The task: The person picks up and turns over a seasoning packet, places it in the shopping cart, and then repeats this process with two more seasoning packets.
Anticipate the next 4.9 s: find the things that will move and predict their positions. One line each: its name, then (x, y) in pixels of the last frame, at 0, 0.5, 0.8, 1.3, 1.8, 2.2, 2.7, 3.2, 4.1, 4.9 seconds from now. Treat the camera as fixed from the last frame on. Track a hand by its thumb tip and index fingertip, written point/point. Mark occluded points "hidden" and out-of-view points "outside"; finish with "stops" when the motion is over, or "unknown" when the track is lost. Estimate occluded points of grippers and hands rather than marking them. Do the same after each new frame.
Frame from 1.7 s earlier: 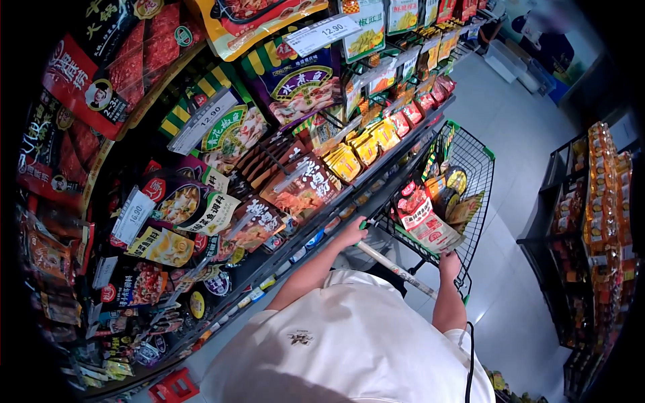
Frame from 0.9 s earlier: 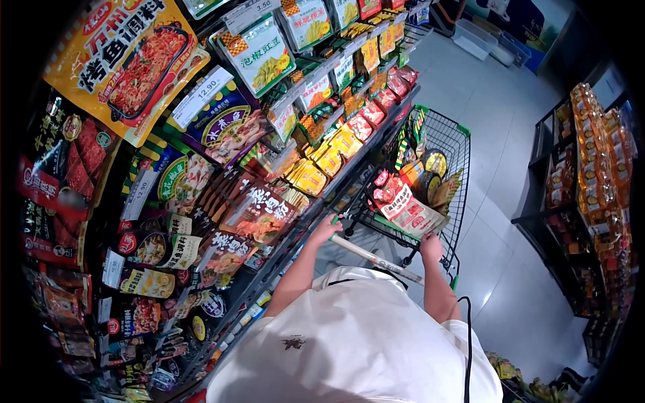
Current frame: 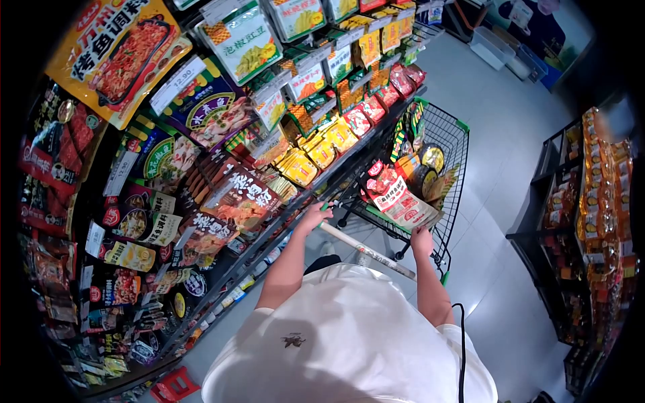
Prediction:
brown steamed-pork seasoning packets: (242, 198) (242, 198) (242, 198) (239, 204) (237, 206) (237, 206) (240, 206) (247, 208) (247, 238) (244, 207)
left hand: (331, 212)/(333, 204) (293, 224)/(298, 224) (253, 244)/(255, 240) (219, 224)/(211, 219) (219, 222)/(211, 216) (216, 218)/(211, 214) (213, 212)/(218, 214) (223, 216)/(226, 218) (207, 218)/(215, 216) (209, 162)/(224, 158)
right hand: (416, 229)/(418, 233) (414, 224)/(417, 227) (345, 204)/(346, 201) (247, 187)/(249, 171) (245, 190)/(250, 176) (244, 188)/(249, 181) (245, 185)/(248, 181) (258, 192)/(263, 192) (262, 244)/(268, 235) (315, 200)/(308, 187)

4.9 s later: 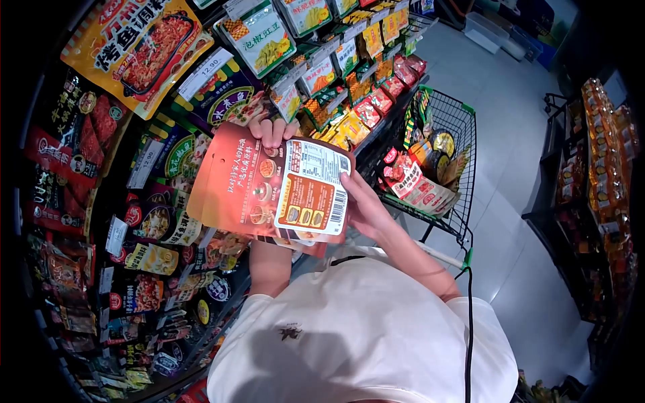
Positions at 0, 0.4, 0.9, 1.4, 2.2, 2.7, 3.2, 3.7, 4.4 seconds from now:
brown steamed-pork seasoning packets: (274, 188) (278, 187) (294, 176) (402, 164) (385, 162) (407, 156) (427, 155) (435, 166) (430, 167)
left hand: (241, 141)/(256, 135) (250, 138)/(254, 134) (310, 114)/(320, 109) (431, 106)/(432, 109) (414, 119)/(417, 124) (434, 121)/(427, 131) (452, 135)/(443, 145) (453, 152)/(448, 156) (444, 161)/(436, 155)
right hand: (344, 173)/(334, 165) (351, 184)/(345, 171) (387, 184)/(383, 172) (436, 192)/(415, 194) (413, 189)/(397, 186) (450, 195)/(441, 194) (448, 216)/(454, 211) stops

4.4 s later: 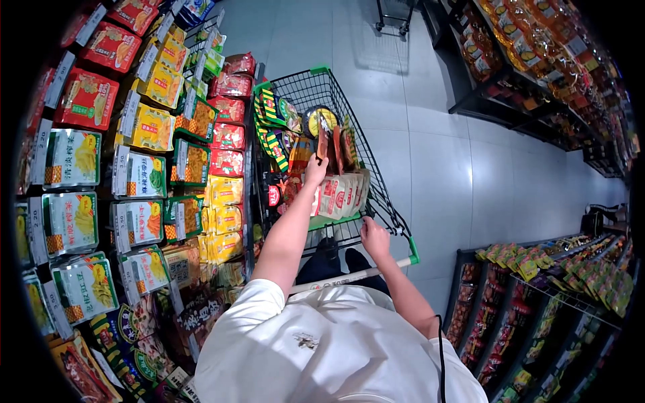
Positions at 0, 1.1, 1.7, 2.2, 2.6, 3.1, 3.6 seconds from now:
black wire shopping cart with green trim: (317, 163) (318, 175) (320, 178) (317, 187) (322, 200) (327, 222) (333, 235)
left hand: (326, 157)/(315, 153) (265, 270)/(265, 262) (265, 278)/(266, 267) (265, 285)/(266, 275) (267, 293)/(267, 286) (269, 309)/(270, 301) (278, 320)/(280, 311)
right hand: (365, 226)/(366, 220) (362, 224)/(363, 221) (363, 231)/(364, 229) (360, 264)/(362, 259) (374, 281)/(374, 270) (375, 304)/(376, 294) (384, 315)/(384, 306)

